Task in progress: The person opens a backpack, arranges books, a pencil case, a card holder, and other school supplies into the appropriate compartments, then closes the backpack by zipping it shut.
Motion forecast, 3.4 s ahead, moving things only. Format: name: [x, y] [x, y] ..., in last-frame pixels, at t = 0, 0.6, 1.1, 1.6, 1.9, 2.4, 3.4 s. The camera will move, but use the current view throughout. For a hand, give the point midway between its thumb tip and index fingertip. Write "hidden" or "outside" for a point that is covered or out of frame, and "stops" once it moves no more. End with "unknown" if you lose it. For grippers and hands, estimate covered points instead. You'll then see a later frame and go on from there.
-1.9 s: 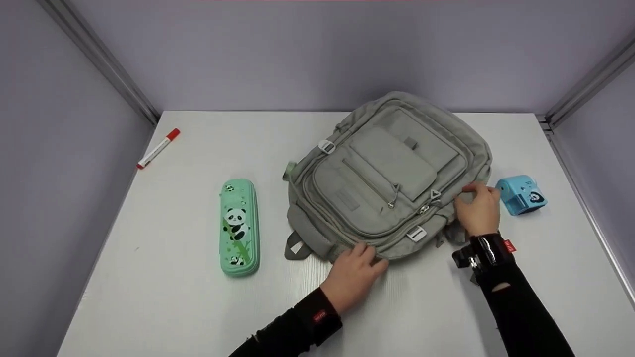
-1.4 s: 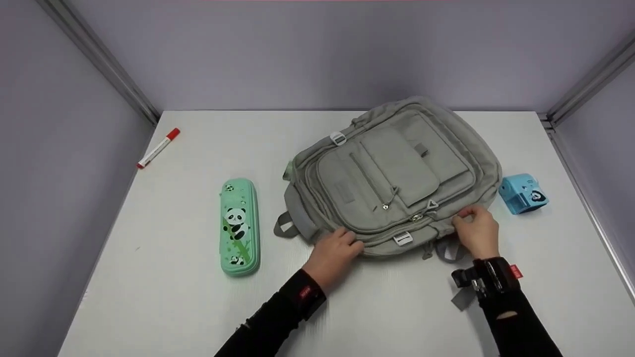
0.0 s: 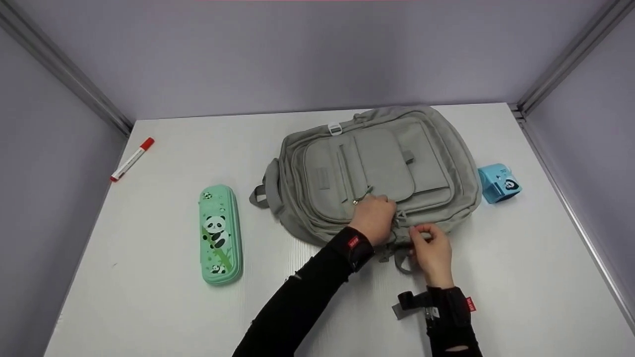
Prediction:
left hand: [388, 217] [373, 221] [329, 228] [316, 229] [319, 231] [320, 234] unknown
right hand: [411, 230] [406, 233] [413, 234] [436, 218] [418, 220] [350, 247] unknown

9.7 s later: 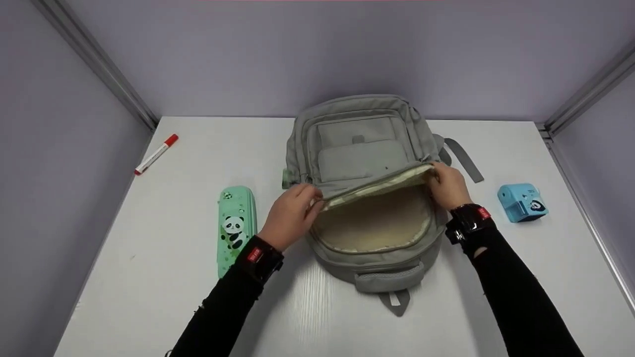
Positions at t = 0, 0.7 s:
left hand: [318, 200] [246, 233]
right hand: [424, 173] [426, 160]

